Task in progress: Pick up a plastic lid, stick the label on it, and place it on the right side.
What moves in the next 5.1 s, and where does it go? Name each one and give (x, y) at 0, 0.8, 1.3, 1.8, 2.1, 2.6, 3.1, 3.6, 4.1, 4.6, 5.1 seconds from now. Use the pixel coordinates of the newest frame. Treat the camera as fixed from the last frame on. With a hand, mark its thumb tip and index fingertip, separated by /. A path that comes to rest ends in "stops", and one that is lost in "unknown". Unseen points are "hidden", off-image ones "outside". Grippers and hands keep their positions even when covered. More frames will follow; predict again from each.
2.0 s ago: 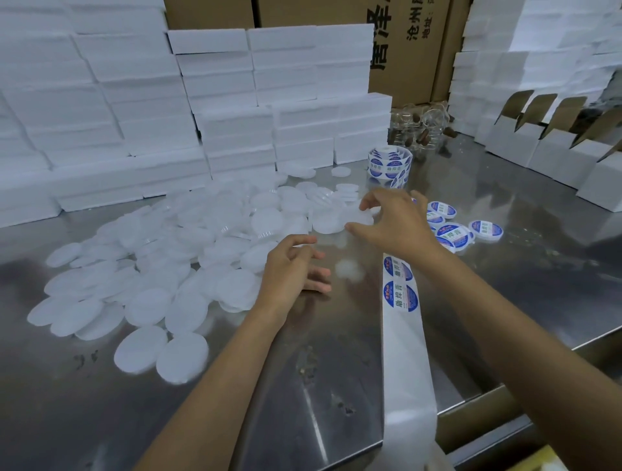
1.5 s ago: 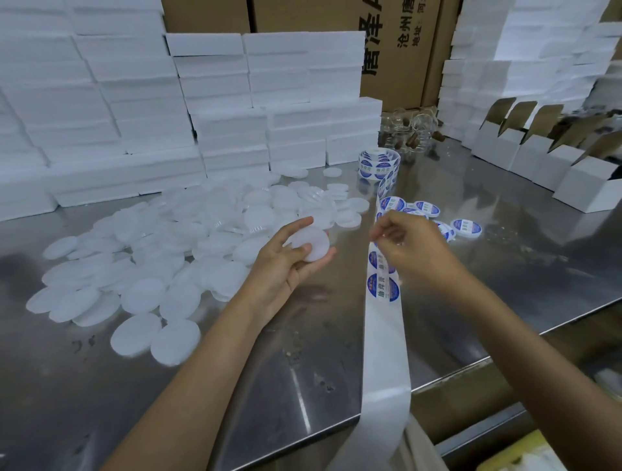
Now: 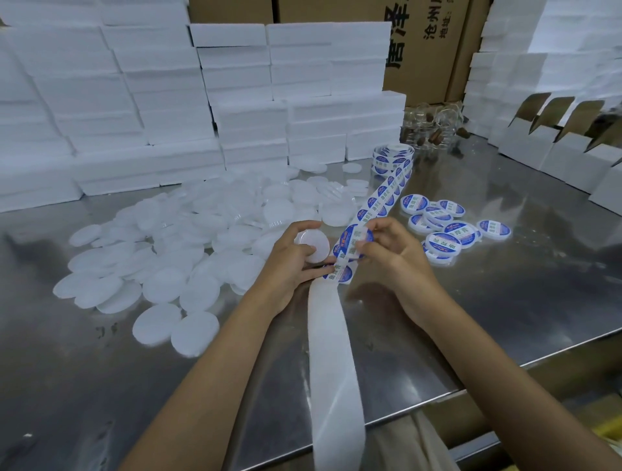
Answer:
round white plastic lid: (312, 245) (330, 247) (331, 245) (334, 239) (333, 235) (340, 235) (331, 244) (344, 238) (337, 238) (408, 216) (438, 222)
strip of blue labels on white backing: (328, 286) (377, 304) stops
left hand: (306, 254)/(321, 228) (320, 232)/(336, 227) (323, 234)/(338, 228) (325, 224)/(343, 218) (330, 234)/(342, 215) (342, 249)/(344, 216) (324, 220)/(325, 232) (344, 239)/(341, 218) (338, 234)/(328, 221) (320, 232)/(332, 230) (326, 242)/(337, 240)
right hand: (356, 246)/(362, 233) (331, 247)/(338, 234) (328, 248)/(337, 227) (341, 231)/(351, 239) (329, 234)/(345, 234) (349, 228)/(345, 224) (331, 237)/(330, 226) (356, 229)/(340, 216) (330, 253)/(338, 217) (391, 224)/(411, 204) (427, 206)/(427, 198)

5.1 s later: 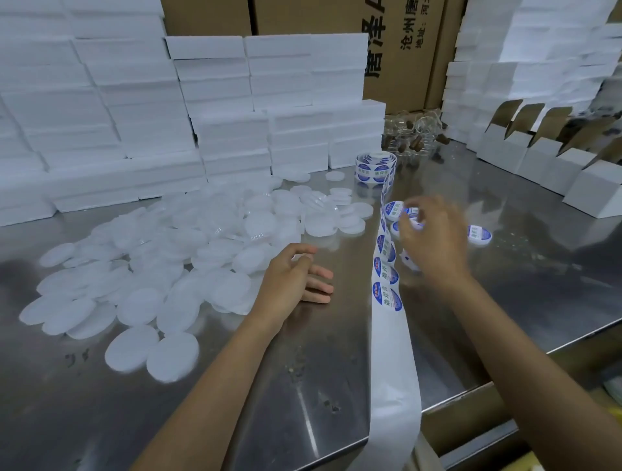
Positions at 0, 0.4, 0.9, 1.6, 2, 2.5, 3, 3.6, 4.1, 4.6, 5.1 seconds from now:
round white plastic lid: (419, 230) (441, 234) stops
round white plastic lid: hidden (344, 222) (346, 211) (314, 255) (305, 255) (303, 256) (302, 259) (307, 259) (315, 258) (316, 250) (321, 255)
strip of blue labels on white backing: (388, 307) (388, 307) (388, 307) (381, 309) (315, 316) (312, 319) (319, 299) (335, 318) stops
left hand: (308, 254)/(319, 252) (304, 254)/(316, 248) (308, 254)/(314, 248) (316, 257)/(321, 236) (300, 263)/(315, 235) (296, 262)/(314, 238) (296, 257)/(315, 240) (284, 234)/(314, 240) (295, 231)/(321, 238) (292, 230)/(320, 232) (298, 230)/(330, 235)
right hand: (408, 214)/(407, 206) (350, 221)/(345, 218) (359, 201)/(353, 203) (368, 294)/(365, 283) (311, 304)/(316, 288) (313, 303)/(314, 296) (339, 255)/(344, 251) (314, 259)/(324, 245) (311, 262)/(320, 247) (302, 257)/(328, 236) (317, 242)/(335, 246)

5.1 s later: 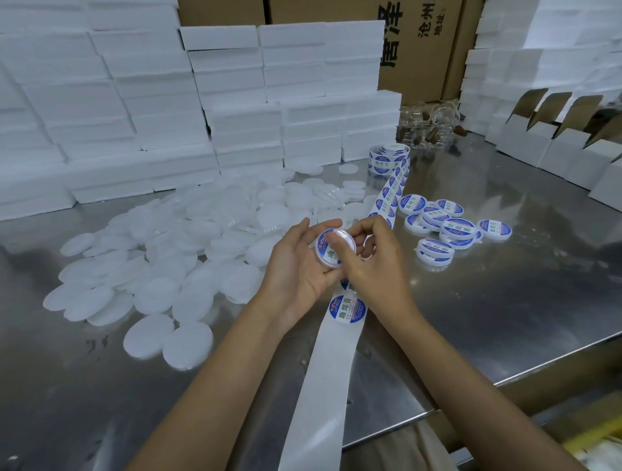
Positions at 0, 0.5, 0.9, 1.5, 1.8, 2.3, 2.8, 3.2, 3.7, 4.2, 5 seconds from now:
round white plastic lid: (334, 248) (338, 248) (327, 242) (330, 238) (338, 244) (330, 245) (323, 242) (412, 230) (437, 216) stops
left hand: (311, 222)/(344, 228) (323, 228)/(350, 229) (327, 225)/(339, 220) (325, 227)/(336, 214) (352, 252)/(343, 221) (324, 230)/(328, 225) (316, 227)/(318, 224) (313, 233)/(312, 217) (307, 251)/(311, 231) (300, 253)/(312, 233) (301, 247)/(308, 230)
right hand: (331, 235)/(349, 239) (345, 230)/(356, 240) (337, 238)/(341, 233) (328, 236)/(346, 262) (356, 227)/(352, 258) (341, 231)/(355, 266) (334, 240)/(344, 266) (427, 225)/(426, 252) (392, 226)/(392, 231) (335, 223)/(333, 221) (339, 218)/(339, 217)

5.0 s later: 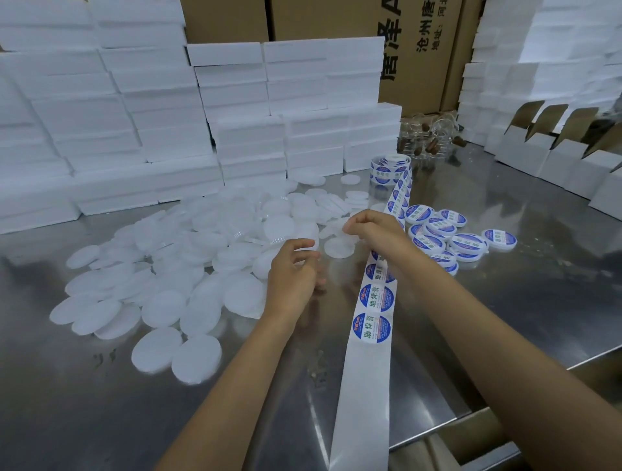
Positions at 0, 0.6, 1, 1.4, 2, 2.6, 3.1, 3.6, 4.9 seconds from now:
round white plastic lid: (340, 227) (325, 260) (327, 263) (329, 265) (322, 264) (330, 261) (330, 256) (339, 261) (340, 257)
strip of blue labels on white backing: (371, 327) (371, 327) (347, 327) (339, 325) (385, 323) stops
left hand: (308, 258)/(315, 241) (329, 257)/(334, 232) (327, 246)/(339, 240) (330, 245)/(344, 242) (322, 247)/(334, 245) (321, 247)/(334, 238) (323, 245)/(337, 237) (340, 244)/(354, 237) (339, 259)/(345, 235)
right hand: (345, 229)/(344, 228) (372, 291)/(371, 282) (337, 313)/(334, 295) (336, 304)/(339, 290) (354, 242)/(365, 231) (322, 264)/(335, 247) (317, 263)/(342, 233) (347, 241)/(357, 250) (360, 243)/(352, 244)

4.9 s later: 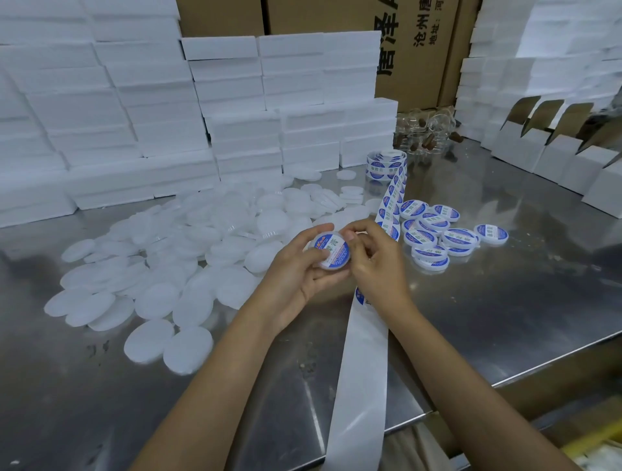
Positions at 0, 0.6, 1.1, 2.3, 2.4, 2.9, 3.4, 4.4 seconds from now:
round white plastic lid: (330, 251) (324, 247) (329, 250) (382, 225) (423, 222) (424, 228) (425, 235) (425, 235)
round white plastic lid: (335, 242) (335, 242) (335, 242) (335, 242) (335, 242) (335, 242) (327, 243) (307, 255)
strip of blue labels on white backing: (366, 311) (366, 311) (366, 311) (366, 311) (366, 311) (366, 311) (366, 311) (342, 303)
left hand: (330, 253)/(337, 229) (310, 233)/(309, 240) (332, 246)/(317, 237) (323, 242)/(320, 231) (321, 244)/(321, 234) (311, 255)/(316, 242) (304, 258)/(313, 244) (311, 262)/(318, 236)
right hand: (351, 237)/(343, 238) (323, 241)/(339, 251) (337, 230)/(334, 241) (388, 225)/(391, 207) (427, 223)/(437, 211) (416, 233)/(411, 221) (339, 249)/(337, 252) (344, 289)/(341, 280)

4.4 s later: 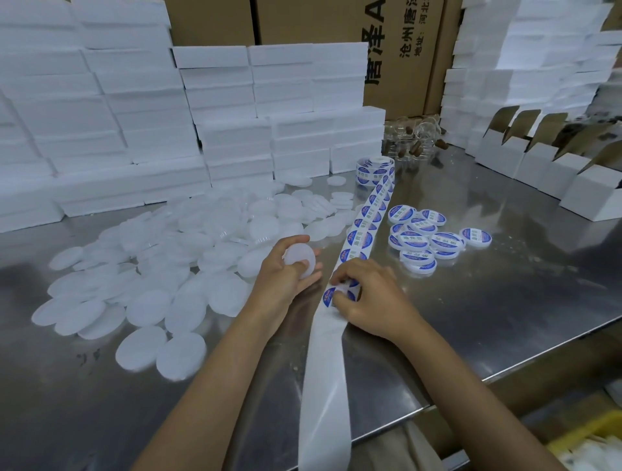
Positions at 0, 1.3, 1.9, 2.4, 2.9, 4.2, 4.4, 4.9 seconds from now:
round white plastic lid: (299, 259) (304, 265) (302, 265) (311, 260) (317, 259) (324, 256) (323, 257) (316, 247)
strip of blue labels on white backing: (333, 305) (320, 309) (321, 297) (348, 318) stops
left hand: (303, 266)/(310, 241) (303, 266)/(318, 246) (301, 248)/(314, 247) (305, 250)/(321, 243) (311, 248)/(324, 240) (303, 232)/(333, 237) (318, 240)/(335, 238) (304, 234)/(320, 227)
right hand: (336, 292)/(333, 284) (319, 299)/(316, 288) (337, 261)/(340, 244) (307, 264)/(312, 250) (311, 265)/(316, 250) (320, 241)/(342, 266) (337, 237)/(345, 266) (304, 255)/(342, 278)

